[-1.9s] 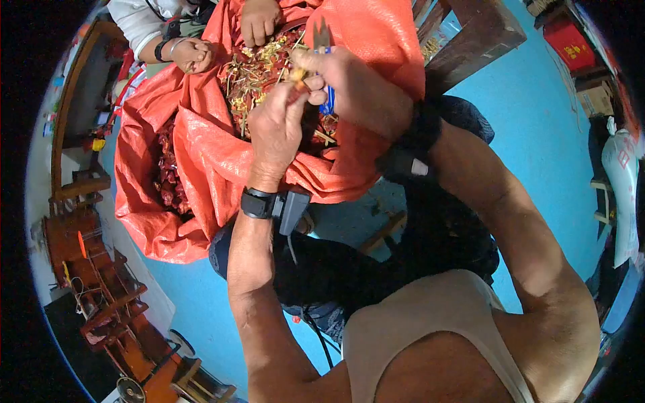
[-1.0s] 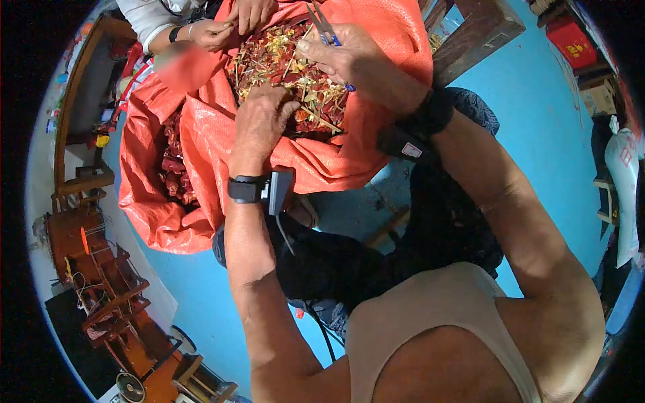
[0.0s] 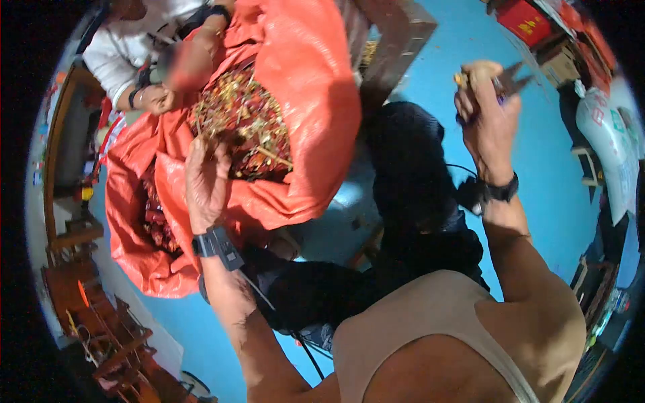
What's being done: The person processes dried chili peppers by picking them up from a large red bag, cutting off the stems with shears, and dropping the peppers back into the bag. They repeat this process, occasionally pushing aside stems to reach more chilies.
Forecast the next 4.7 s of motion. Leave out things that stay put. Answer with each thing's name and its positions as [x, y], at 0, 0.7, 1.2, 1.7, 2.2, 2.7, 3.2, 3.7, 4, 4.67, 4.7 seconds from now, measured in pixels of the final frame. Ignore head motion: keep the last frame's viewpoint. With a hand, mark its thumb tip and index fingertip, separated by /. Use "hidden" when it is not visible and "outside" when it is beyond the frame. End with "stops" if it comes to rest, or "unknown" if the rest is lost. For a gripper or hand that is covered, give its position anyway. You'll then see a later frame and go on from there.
blue-handled shears: [498, 93] [527, 77] [271, 64] [282, 44] [271, 57] [270, 60] [248, 115] [253, 132] [249, 123] [250, 139] [250, 139]
dark red dried chili: hidden hidden hidden hidden [231, 129] [214, 128] [213, 117] [234, 147] [221, 144] [236, 174] [235, 175]
left hand: [197, 142]/[205, 137] [236, 128]/[232, 123] [242, 129]/[239, 124] [208, 131]/[197, 128] [236, 136]/[225, 124] [199, 124]/[207, 125] [199, 119]/[208, 126] [238, 150]/[237, 139] [225, 147]/[229, 146] [231, 173]/[240, 174] [229, 177]/[240, 178]
right hand: [476, 69]/[465, 71] [502, 42]/[473, 23] [243, 64]/[246, 78] [262, 38]/[264, 57] [246, 58]/[252, 74] [241, 60]/[246, 72] [227, 132]/[239, 131] [242, 140]/[247, 131] [230, 141]/[238, 133] [241, 166]/[249, 159] [240, 168]/[248, 162]

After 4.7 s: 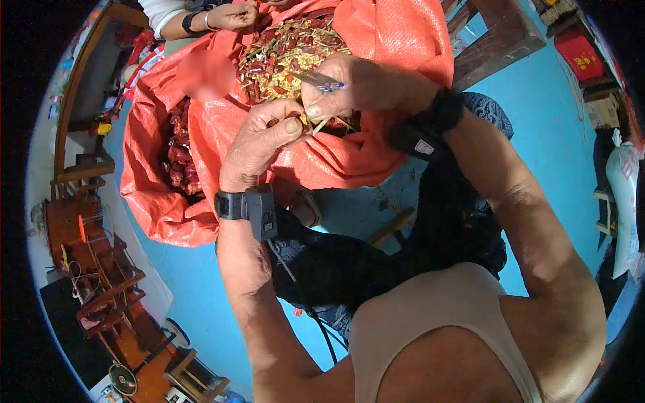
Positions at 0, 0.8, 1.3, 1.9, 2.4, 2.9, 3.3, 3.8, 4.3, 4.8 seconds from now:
blue-handled shears: [329, 86] [345, 39] [366, 35] [526, 104] [534, 57] [348, 23] outside outside outside outside
pale chili stem: [319, 125] [315, 52] [327, 54] [513, 79] hidden hidden hidden hidden hidden hidden
small orange chili fragment: hidden hidden [257, 82] [278, 83] hidden hidden hidden hidden hidden hidden
left hand: [298, 120]/[305, 125] [234, 90]/[224, 89] [260, 90]/[262, 85] [274, 81]/[280, 74] [246, 79]/[246, 78] [300, 79]/[301, 67] [380, 70]/[382, 66] [388, 53]/[393, 41] [344, 41]/[330, 32] [379, 22]/[356, 12]
right hand: [311, 114]/[319, 110] [320, 45]/[331, 56] [337, 41]/[339, 59] [518, 81]/[509, 77] [531, 37]/[519, 31] [314, 14]/[308, 36] outside/[378, 2] outside outside outside

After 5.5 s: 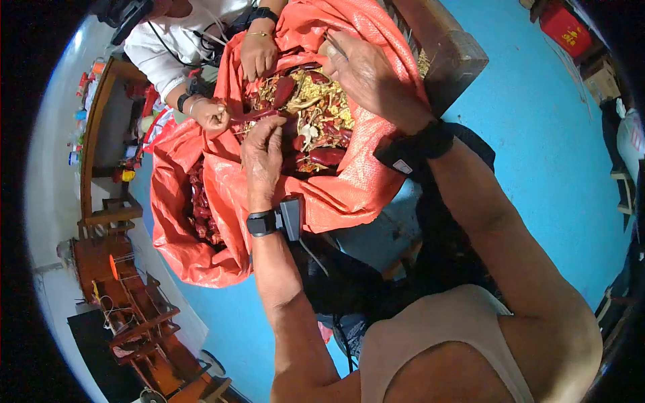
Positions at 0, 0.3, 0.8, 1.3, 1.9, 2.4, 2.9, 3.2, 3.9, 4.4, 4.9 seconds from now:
blue-handled shears: [341, 52] [329, 67] [327, 75] [311, 108] [305, 129] [300, 133] [302, 145] [295, 147] [296, 165] [321, 96] [321, 98]
red and yellow mottled chili: hidden hidden [274, 99] [269, 110] [293, 140] [285, 147] [294, 158] [284, 152] [284, 183] [236, 187] [197, 191]
large glossy dark red chili: [326, 156] [326, 156] [326, 156] [326, 156] [326, 156] [326, 156] [326, 156] [326, 156] [326, 156] [326, 156] [287, 150]
left hand: [281, 130]/[283, 120] [271, 115]/[270, 105] [255, 104]/[261, 99] [252, 124]/[255, 112] [292, 153]/[288, 144] [278, 154]/[283, 155] [288, 167]/[282, 174] [280, 158]/[286, 166] [260, 179]/[280, 188] [208, 179]/[193, 183] [309, 150]/[306, 142]
right hand: [330, 49]/[333, 52] [313, 66]/[317, 70] [306, 78]/[317, 84] [287, 120]/[298, 121] [290, 154]/[296, 145] [282, 139]/[290, 150] [284, 167]/[307, 160] [268, 162]/[284, 154] [273, 174]/[306, 183] [294, 90]/[303, 109] [289, 98]/[299, 106]

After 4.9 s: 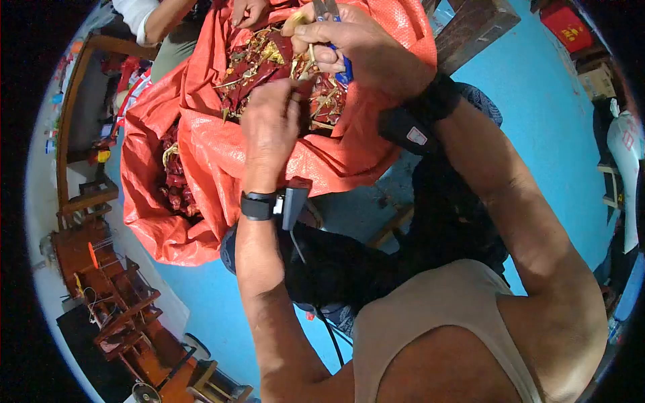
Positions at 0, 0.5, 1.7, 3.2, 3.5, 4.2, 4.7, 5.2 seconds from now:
blue-handled shears: [332, 29] [299, 71] [288, 95] [332, 91] [346, 37] [315, 65] [305, 77] [464, 96]
large glossy dark red chili: [275, 101] [225, 91] [228, 124] [262, 199] hidden hidden hidden hidden
left hand: [301, 100]/[298, 91] [239, 89]/[225, 86] [225, 100]/[247, 96] [252, 179]/[269, 210] [171, 149]/[170, 150] [275, 115]/[267, 110] [186, 133]/[178, 122] [281, 101]/[266, 89]
right hand: [293, 25]/[303, 37] [273, 82]/[288, 85] [257, 119]/[278, 125] [293, 94]/[312, 93] [309, 31]/[311, 54] [280, 78]/[291, 84] [276, 89]/[288, 93] [412, 95]/[397, 74]

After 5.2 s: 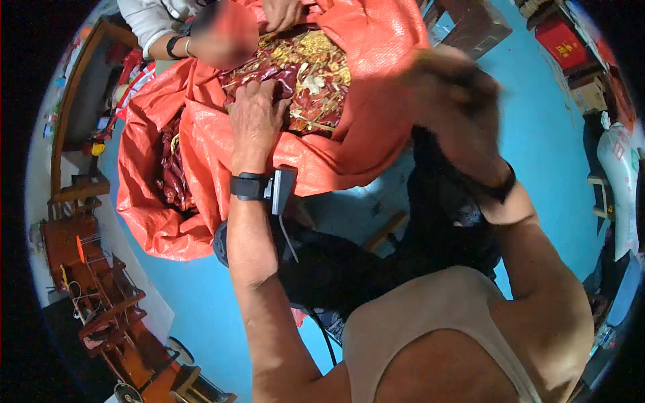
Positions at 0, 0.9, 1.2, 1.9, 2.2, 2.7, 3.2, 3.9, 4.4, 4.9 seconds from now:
blue-handled shears: [459, 91] [551, 101] [570, 107] [298, 80] [306, 86] [298, 74] [301, 98] [304, 101] [309, 89] [333, 49]
broad dark red dried chili: [286, 80] [294, 75] [284, 78] [253, 74] [258, 77] [247, 74] [271, 124] [257, 138] [286, 129] [333, 105]
left hand: [286, 99]/[272, 87] [287, 92]/[276, 82] [278, 86]/[275, 87] [258, 84]/[256, 83] [265, 82]/[269, 80] [226, 77]/[236, 69] [290, 128]/[276, 115] [239, 122]/[273, 140] [257, 101]/[294, 118] [336, 104]/[341, 112]
right hand: [415, 89]/[402, 71] [477, 25]/[470, 26] [557, 81]/[540, 69] [278, 91]/[298, 107] [280, 103]/[297, 107] [273, 86]/[294, 93] [281, 121]/[310, 129] [268, 123]/[279, 132] [271, 95]/[276, 92] [308, 32]/[305, 44]

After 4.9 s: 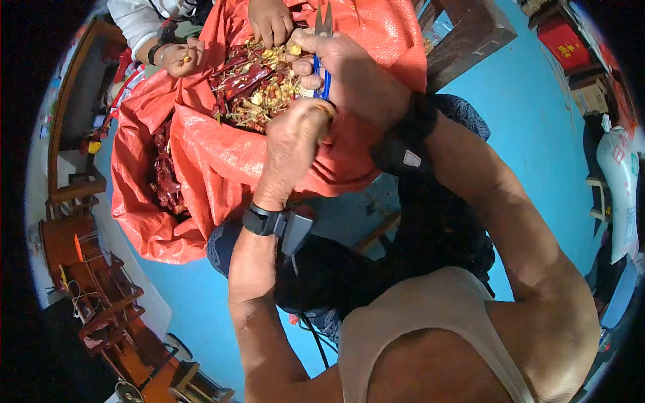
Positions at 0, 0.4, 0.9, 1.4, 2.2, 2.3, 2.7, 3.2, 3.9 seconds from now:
blue-handled shears: [321, 52] [339, 36] [334, 45] [298, 70] [328, 44] [326, 45] [311, 53] [319, 49] [298, 73]
bunch of long red chilies: [243, 83] [250, 78] [225, 82] [230, 98] [148, 166] hidden hidden hidden hidden
small dark red dried chili: hidden hidden hidden hidden [248, 81] [248, 81] [252, 76] [257, 70] [267, 110]
left hand: [324, 112]/[330, 119] [253, 83]/[246, 73] [219, 65]/[217, 60] [200, 96]/[210, 75] [124, 150]/[131, 148] [124, 154]/[127, 154] [247, 76]/[243, 67] [263, 77]/[252, 73] [279, 96]/[285, 95]
right hand: [295, 35]/[292, 48] [312, 17]/[300, 31] [303, 45]/[308, 61] [264, 74]/[278, 94] [294, 42]/[304, 59] [292, 43]/[303, 61] [281, 60]/[304, 77] [285, 49]/[302, 68] [265, 78]/[277, 78]

